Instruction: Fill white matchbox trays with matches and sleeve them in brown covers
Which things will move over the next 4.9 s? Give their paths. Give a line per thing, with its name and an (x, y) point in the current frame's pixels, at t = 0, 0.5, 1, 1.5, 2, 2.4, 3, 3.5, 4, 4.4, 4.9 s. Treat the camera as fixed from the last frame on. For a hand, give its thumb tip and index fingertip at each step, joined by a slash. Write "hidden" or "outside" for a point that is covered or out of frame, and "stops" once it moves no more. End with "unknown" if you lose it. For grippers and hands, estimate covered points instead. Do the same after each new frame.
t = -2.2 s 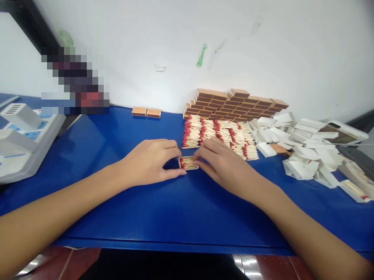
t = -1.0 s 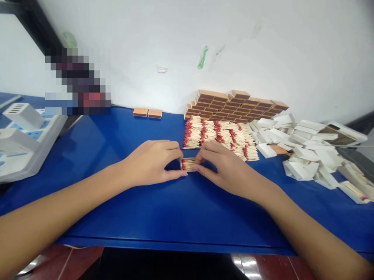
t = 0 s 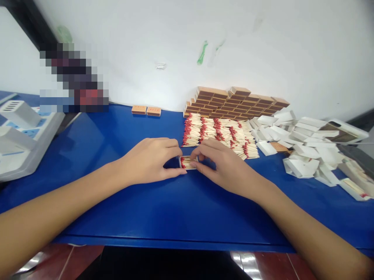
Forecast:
white matchbox tray filled with matches: (189, 163) (190, 163) (190, 163) (189, 159) (187, 159) (187, 158) (185, 157) (186, 157) (186, 157) (189, 148) (188, 141)
brown matchbox cover: (240, 91) (240, 91) (240, 91) (240, 91) (240, 91) (240, 91) (209, 106) (176, 137) (168, 139) stops
left hand: (185, 170)/(179, 160) (185, 170)/(179, 160) (185, 169)/(179, 160) (185, 167)/(182, 159) (182, 166)/(180, 158) (181, 167)/(179, 158) (182, 149)/(179, 124) (173, 146)/(175, 126) (165, 146)/(171, 130) stops
right hand: (194, 162)/(193, 164) (210, 152)/(210, 155) (208, 144)/(209, 149) (202, 149)/(203, 152) (236, 124)/(238, 132) (249, 92)/(251, 100) (201, 108)/(217, 100) (183, 164)/(188, 149) (191, 165)/(190, 155) (192, 156)/(190, 144) (191, 148)/(191, 137)

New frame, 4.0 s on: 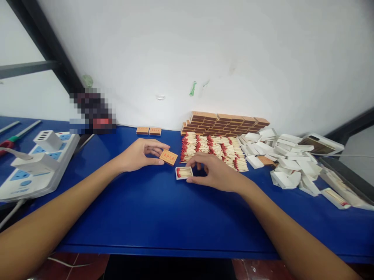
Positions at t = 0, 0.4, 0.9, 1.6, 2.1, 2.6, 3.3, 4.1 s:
white matchbox tray filled with matches: (184, 173) (186, 165) (185, 159) (187, 156) (190, 150) hidden hidden hidden
brown matchbox cover: (168, 157) (169, 159) (169, 157) (173, 154) (178, 150) (170, 143) (170, 130) (160, 130)
left hand: (166, 164)/(171, 149) (167, 167)/(171, 152) (166, 166)/(170, 151) (169, 165)/(172, 148) (176, 164)/(175, 146) (169, 149)/(168, 135) (169, 136)/(174, 133) (173, 146)/(164, 132)
right hand: (188, 180)/(188, 171) (189, 172)/(187, 161) (188, 165)/(188, 155) (187, 162)/(189, 151) (190, 156)/(197, 135) (185, 161)/(186, 148) (182, 172)/(176, 172) (181, 175)/(174, 176)

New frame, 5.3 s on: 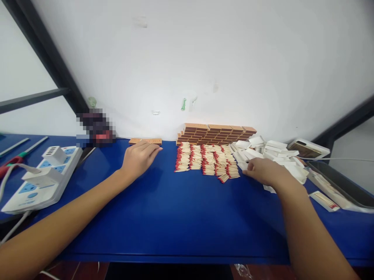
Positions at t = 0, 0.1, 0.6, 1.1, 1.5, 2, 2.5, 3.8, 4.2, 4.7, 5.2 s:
white matchbox tray: (243, 166) (243, 165) (183, 187) (179, 186) (181, 183) (181, 183) (181, 184) (181, 186) (181, 185) (180, 181) (179, 181)
few red-tipped matches: hidden hidden hidden hidden hidden hidden hidden (181, 171) (181, 172) (182, 176) (178, 184)
left hand: (160, 148)/(159, 150) (158, 151)/(160, 152) (176, 185)/(178, 170) (175, 193)/(175, 186) (177, 190)/(176, 182) (177, 190)/(177, 182) (178, 190)/(178, 181) (180, 193)/(177, 184) (179, 192)/(176, 183) (178, 188)/(176, 179) (178, 188)/(175, 181)
right hand: (245, 171)/(249, 174) (245, 170)/(247, 173) (195, 189)/(196, 194) (210, 162)/(213, 168) (201, 166)/(199, 164) (199, 164)/(198, 166) (199, 164)/(199, 167) (188, 172)/(184, 171) (185, 172)/(182, 174) (187, 175)/(188, 177) (186, 182)/(186, 184)

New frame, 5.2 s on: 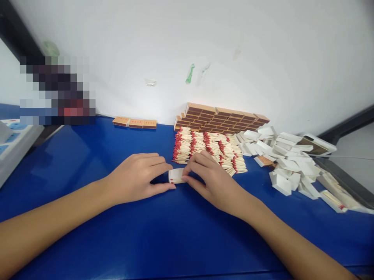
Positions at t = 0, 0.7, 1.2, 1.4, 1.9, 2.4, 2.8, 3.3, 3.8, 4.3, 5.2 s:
white matchbox tray: (178, 176) (180, 179) (172, 167) (170, 166) (173, 171) (172, 170) (176, 172) (174, 176) (176, 176) stops
red-tipped matchstick: hidden (183, 165) (185, 164) (191, 170) (203, 174) (198, 175) (179, 172) hidden hidden hidden hidden
left hand: (175, 184)/(171, 174) (176, 187)/(172, 175) (168, 176)/(166, 163) (167, 174)/(165, 161) (167, 178)/(166, 166) (168, 178)/(167, 166) (172, 180)/(167, 169) (172, 183)/(169, 172) (172, 183)/(170, 172) (172, 183)/(170, 173) (174, 186)/(169, 175)
right hand: (186, 176)/(185, 179) (189, 166)/(190, 168) (189, 163)/(191, 167) (185, 159)/(188, 166) (206, 166)/(202, 170) (202, 171)/(201, 177) (189, 169)/(186, 176) (181, 175)/(178, 181) (189, 165)/(186, 165) (186, 163)/(186, 166) (188, 164)/(189, 168)

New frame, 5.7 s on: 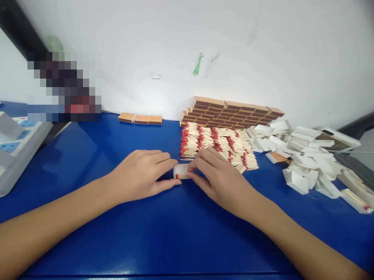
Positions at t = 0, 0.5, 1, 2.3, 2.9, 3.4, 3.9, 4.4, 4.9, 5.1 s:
pinch of red-tipped matches: hidden hidden hidden (191, 158) (185, 172) stops
left hand: (181, 180)/(176, 168) (182, 181)/(177, 171) (183, 186)/(178, 173) (182, 183)/(177, 172) (181, 180)/(176, 168) (181, 180)/(174, 172) (179, 182)/(178, 170) (177, 175)/(175, 168) (172, 175)/(167, 172) (172, 175)/(166, 172)
right hand: (190, 172)/(191, 175) (198, 160)/(197, 163) (191, 159)/(192, 162) (199, 157)/(200, 160) (193, 170)/(193, 173) stops

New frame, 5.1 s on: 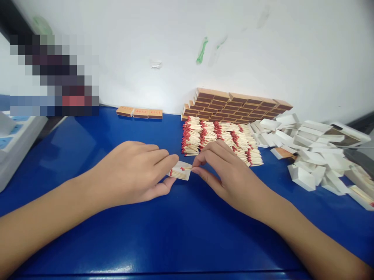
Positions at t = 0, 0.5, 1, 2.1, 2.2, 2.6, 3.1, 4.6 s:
white matchbox tray: (180, 170) (185, 173) (184, 175) (185, 174) (185, 174) (183, 168) (183, 171) (187, 178)
left hand: (173, 172)/(167, 169) (179, 178)/(173, 170) (179, 179)/(174, 172) (178, 181)/(174, 171) (178, 180)/(174, 170) (176, 175)/(173, 166) (177, 178)/(170, 170) (179, 184)/(176, 175)
right hand: (195, 167)/(196, 171) (195, 167)/(197, 170) (193, 170)/(194, 174) (195, 157)/(197, 160) (195, 156)/(198, 161) (193, 161)/(194, 165) (186, 164)/(186, 170) (199, 157)/(198, 158)

